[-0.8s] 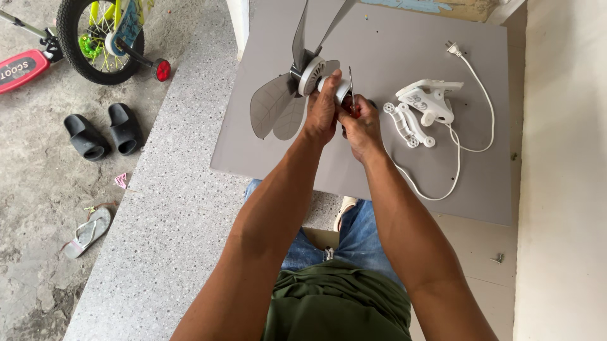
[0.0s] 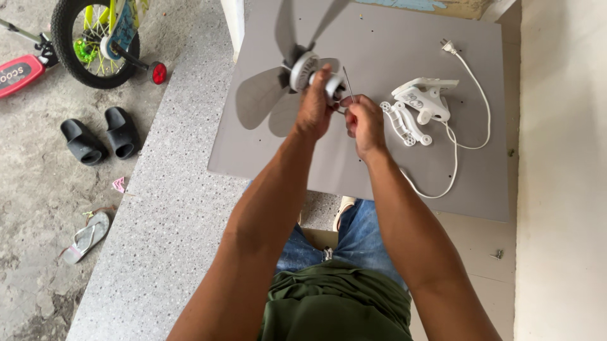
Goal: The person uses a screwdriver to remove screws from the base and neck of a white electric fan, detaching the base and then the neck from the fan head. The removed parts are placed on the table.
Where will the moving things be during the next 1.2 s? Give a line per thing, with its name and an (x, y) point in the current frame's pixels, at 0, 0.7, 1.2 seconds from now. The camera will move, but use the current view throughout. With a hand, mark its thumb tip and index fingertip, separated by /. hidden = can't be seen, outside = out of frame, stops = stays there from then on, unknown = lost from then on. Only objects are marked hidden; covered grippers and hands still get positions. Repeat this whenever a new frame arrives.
screwdriver: (349, 87) (347, 113) (347, 113)
left hand: (327, 67)/(335, 77) (315, 66)/(324, 72) (316, 66)/(324, 74)
right hand: (353, 107)/(345, 105) (357, 118)/(351, 118) (357, 119)/(351, 119)

